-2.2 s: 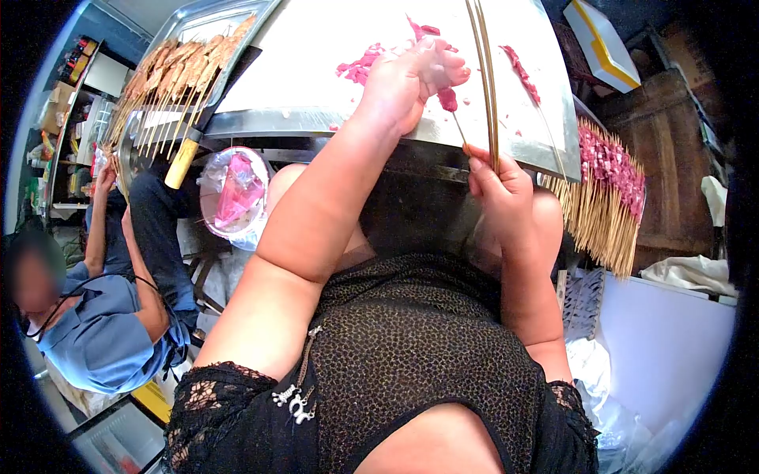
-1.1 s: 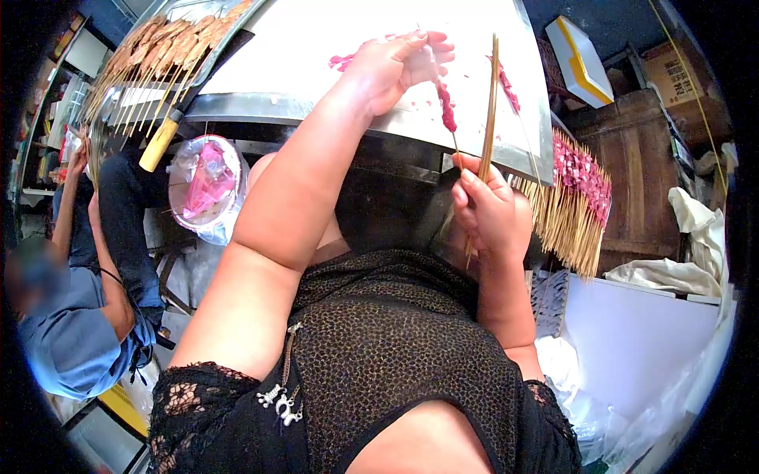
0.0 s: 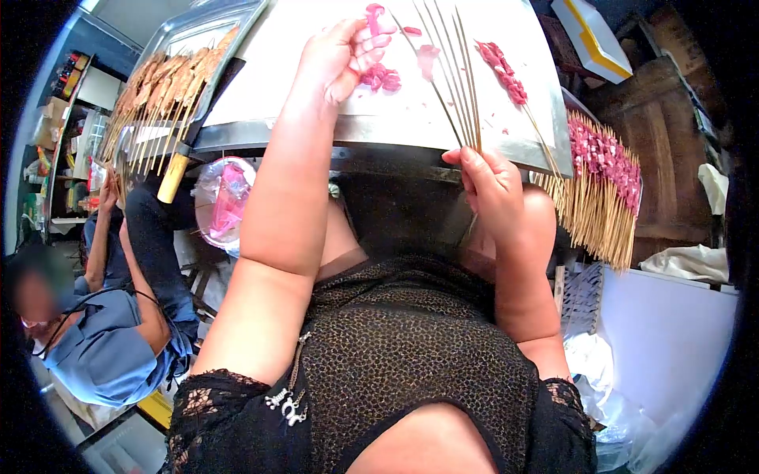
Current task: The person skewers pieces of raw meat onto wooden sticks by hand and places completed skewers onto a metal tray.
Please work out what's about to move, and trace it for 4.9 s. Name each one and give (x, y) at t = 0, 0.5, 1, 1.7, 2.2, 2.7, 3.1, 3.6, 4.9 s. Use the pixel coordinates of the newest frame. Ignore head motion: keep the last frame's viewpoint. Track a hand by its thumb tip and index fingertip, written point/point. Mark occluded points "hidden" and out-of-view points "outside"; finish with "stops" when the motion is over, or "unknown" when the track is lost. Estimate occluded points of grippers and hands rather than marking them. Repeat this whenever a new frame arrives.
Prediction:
bundle of wooden sticks: (470, 101) (470, 104) (473, 103) (473, 102) (470, 105) (469, 103) (502, 96) (518, 90) (481, 92)
wooden meat skewer: (432, 83) (416, 88) (421, 90) (423, 93) (422, 93) (421, 93) (453, 76) (474, 73) (435, 83)
raw meat piece: (375, 17) (365, 12) (375, 20) (368, 22) (372, 28) (383, 31) (453, 74) (474, 70) (437, 86)
left hand: (362, 19)/(378, 20) (357, 21)/(373, 18) (365, 27)/(383, 25) (367, 24)/(388, 22) (365, 27)/(384, 28) (383, 32)/(405, 36) (446, 68)/(460, 77) (417, 24)/(413, 23) (408, 27)/(430, 34)
right hand: (465, 151)/(450, 158) (459, 157)/(451, 147) (463, 155)/(459, 144) (462, 156)/(456, 145) (462, 156)/(457, 146) (453, 157)/(446, 146) (476, 146)/(468, 134) (494, 136)/(484, 124) (471, 144)/(462, 134)

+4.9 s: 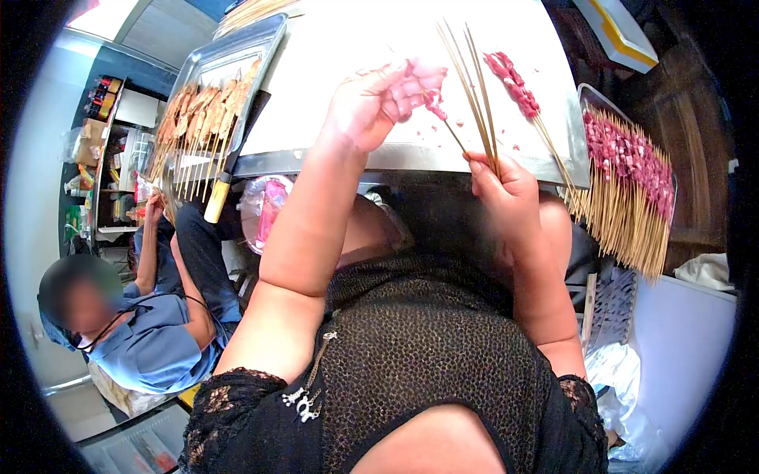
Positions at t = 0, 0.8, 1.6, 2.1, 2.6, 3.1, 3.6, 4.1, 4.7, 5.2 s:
bundle of wooden sticks: (483, 113) (538, 106) (527, 107) (489, 114) (486, 115) (484, 119) (484, 119) (483, 118) (483, 120) (525, 107)
wooden meat skewer: (436, 109) (494, 84) (482, 91) (440, 110) (436, 110) (438, 115) (438, 116) (435, 116) (438, 115) (477, 89)
raw meat piece: (439, 111) (499, 99) (489, 105) (454, 125) (451, 128) (453, 131) (451, 132) (449, 133) (447, 132) (486, 108)
raw meat slice: (409, 68) (492, 78) (481, 88) (443, 112) (440, 114) (442, 119) (441, 117) (438, 119) (439, 117) (478, 89)
raw meat piece: hidden hidden hidden (381, 36) (362, 40) (372, 42) (388, 50) (377, 54) (419, 73) (465, 61)
left hand: (399, 61)/(424, 61) (452, 71)/(447, 75) (409, 69)/(406, 65) (374, 45)/(392, 43) (361, 43)/(375, 40) (377, 49)/(395, 49) (391, 57)/(413, 56) (374, 54)/(399, 52) (411, 80)/(434, 79) (429, 91)/(418, 87)
right hand: (475, 166)/(468, 156) (511, 151)/(501, 139) (505, 155)/(496, 144) (480, 168)/(472, 158) (477, 170)/(470, 160) (482, 171)/(475, 160) (475, 174)/(468, 164) (475, 174)/(467, 163) (468, 173)/(457, 164) (502, 155)/(491, 143)

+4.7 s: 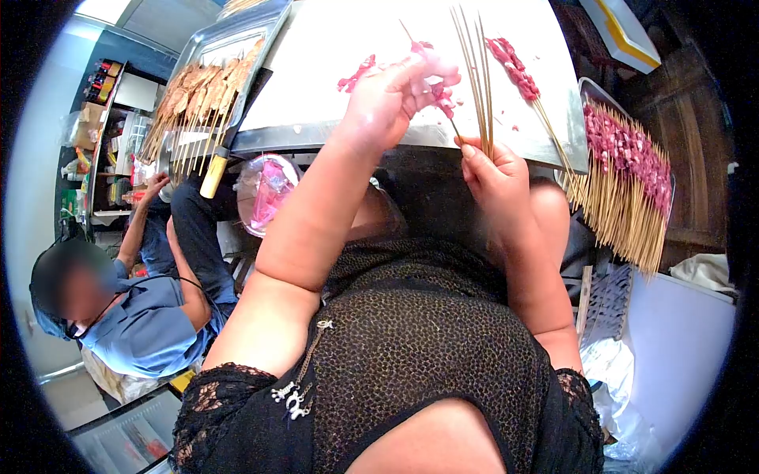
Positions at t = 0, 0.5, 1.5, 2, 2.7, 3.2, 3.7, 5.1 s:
bundle of wooden sticks: (483, 97) (524, 87) (505, 90) (488, 92) (488, 94) (488, 95) (493, 94) (503, 103)
wooden meat skewer: (439, 91) (478, 67) (457, 80) (440, 85) (443, 85) (439, 90) (445, 87) (501, 75)
raw meat piece: (447, 108) (486, 86) hidden hidden hidden hidden hidden hidden
raw meat slice: (440, 94) (479, 69) hidden hidden hidden hidden hidden hidden
raw meat piece: (421, 49) (466, 40) (441, 57) (425, 69) (424, 71) (423, 73) hidden hidden
raw meat piece: hidden hidden (404, 12) (382, 14) (400, 24) (389, 25) (410, 44) hidden
left hand: (413, 54)/(436, 55) (430, 70)/(420, 66) (404, 20)/(414, 21) (382, 19)/(396, 22) (400, 31)/(419, 30) (382, 19)/(400, 20) (411, 37)/(431, 43) (354, 58)/(354, 60)
right hand: (467, 148)/(456, 140) (501, 132)/(491, 121) (491, 141)/(482, 132) (479, 144)/(471, 137) (478, 146)/(470, 137) (481, 149)/(474, 138) (479, 148)/(468, 140) (501, 147)/(491, 147)

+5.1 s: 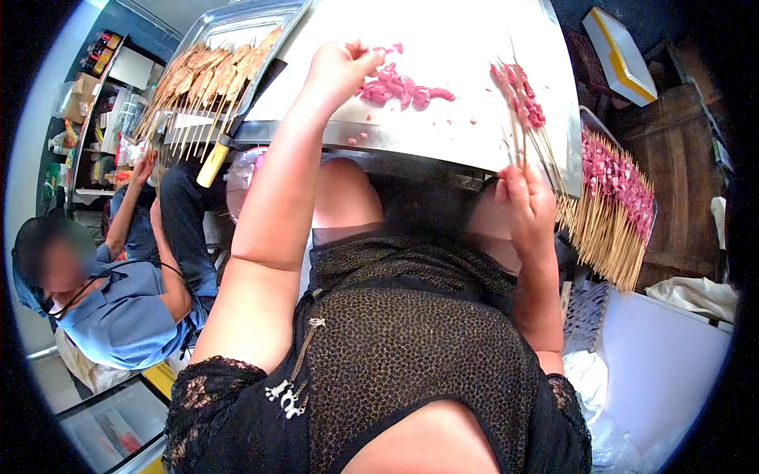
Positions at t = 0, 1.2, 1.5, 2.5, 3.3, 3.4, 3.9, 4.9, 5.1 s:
bundle of wooden sticks: (518, 130) (482, 136) (480, 138) (481, 143) (471, 152) (472, 151) (480, 153) stops
wooden meat skewer: hidden (435, 124) (433, 124) (432, 128) (425, 137) (427, 137) (433, 132) stops
raw meat piece: hidden (390, 56) (393, 61) (392, 70) (394, 77) (395, 77) (410, 77) (418, 92) (422, 94)
left hand: (380, 64)/(378, 65) (385, 62)/(396, 55) (390, 69)/(400, 60) (390, 71)/(407, 74) (399, 88)/(422, 90) (402, 88)/(424, 91) (409, 83)/(429, 89) (407, 80)/(429, 82) (414, 87)/(436, 90)
right hand: (513, 170)/(502, 168) (471, 180)/(466, 169) (467, 179)/(462, 169) (467, 186)/(462, 175) (452, 196)/(445, 187) (453, 196)/(446, 185) (457, 191)/(449, 180) (467, 197)/(459, 186) (463, 199)/(454, 187)

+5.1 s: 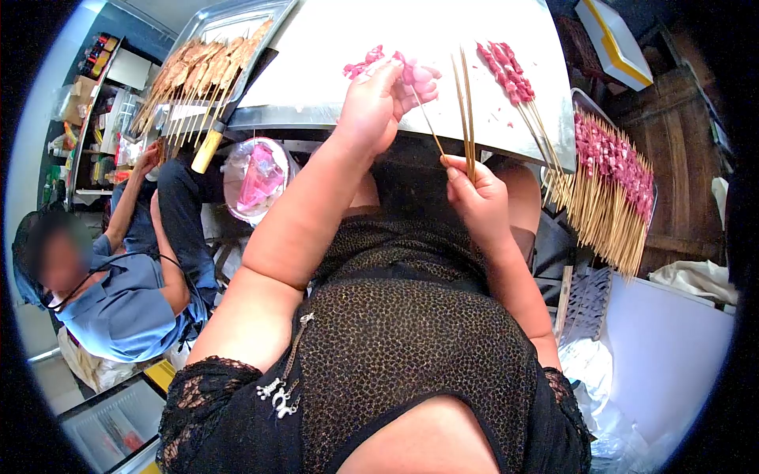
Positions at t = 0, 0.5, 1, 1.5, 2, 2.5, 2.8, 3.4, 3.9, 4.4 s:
bundle of wooden sticks: (467, 124) (493, 117) (515, 115) (484, 115) (479, 114) (482, 112) (484, 117) (510, 112) (490, 113) (483, 112)
wooden meat skewer: (422, 110) (456, 117) (476, 101) (442, 104) (438, 109) (439, 103) (437, 107) (462, 90) (440, 98) (435, 99)
raw meat piece: (404, 68) (449, 91) (480, 116) (452, 126) (450, 129) (453, 127) (450, 134) (474, 121) (457, 128) (453, 130)
raw meat piece: hidden hidden hidden (401, 41) (391, 42) (401, 48) (411, 58) (465, 100) (445, 108) (442, 110)
left hand: (396, 61)/(418, 63) (445, 90)/(463, 92) (426, 70)/(421, 62) (394, 42)/(405, 40) (391, 39)/(403, 44) (398, 47)/(413, 50) (409, 57)/(426, 61) (407, 72)/(417, 69) (399, 40)/(411, 48) (394, 41)/(408, 44)
right hand: (452, 171)/(443, 160) (470, 153)/(460, 143) (490, 151)/(481, 139) (469, 157)/(459, 147) (465, 159)/(457, 149) (470, 159)/(463, 147) (465, 165)/(455, 154) (485, 153)/(475, 140) (471, 158)/(462, 146) (465, 159)/(457, 148)

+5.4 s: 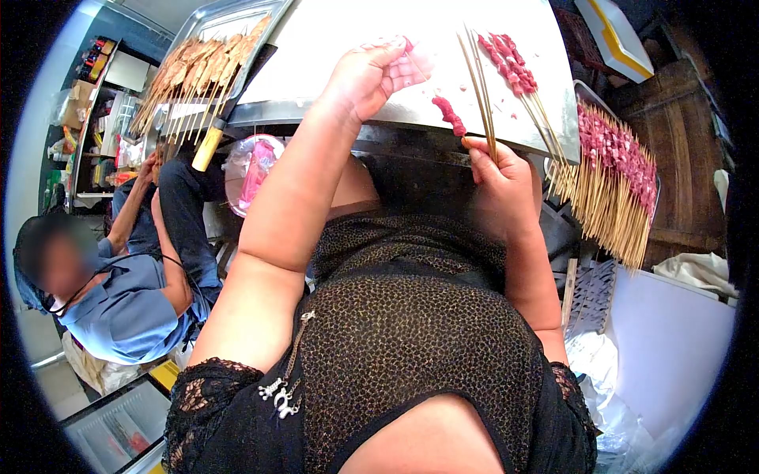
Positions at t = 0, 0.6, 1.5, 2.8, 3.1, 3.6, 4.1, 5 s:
bundle of wooden sticks: (484, 104) (518, 97) (491, 98) (482, 100) (492, 93) (478, 103) (484, 103) (477, 104)
wooden meat skewer: (435, 97) (466, 72) (440, 82) (433, 90) (441, 83) (430, 92) (435, 92) (437, 95)
raw meat piece: (457, 124) (483, 110) (461, 117) (454, 122) (460, 113) (454, 126) (459, 125) hidden
raw meat piece: (444, 107) (475, 93) (452, 103) (445, 107) (450, 99) (444, 111) (448, 111) hidden
raw meat piece: (404, 45) (466, 73) (441, 85) (433, 90) (441, 83) (431, 93) (436, 93) hidden
raw meat piece: hidden hidden (405, 29) (405, 42) (411, 39) (391, 38) (404, 45) hidden
left hand: (402, 40)/(417, 46) (419, 47)/(426, 52) (399, 28)/(413, 29) (398, 42)/(414, 43) (394, 38)/(418, 43) (391, 37)/(405, 35) (395, 37)/(414, 40) (425, 51)/(443, 56)
right hand: (474, 153)/(465, 143) (493, 141)/(484, 129) (475, 145)/(466, 134) (470, 149)/(462, 139) (475, 143)/(467, 131) (470, 153)/(465, 141) (475, 153)/(469, 142) (467, 157)/(459, 145)

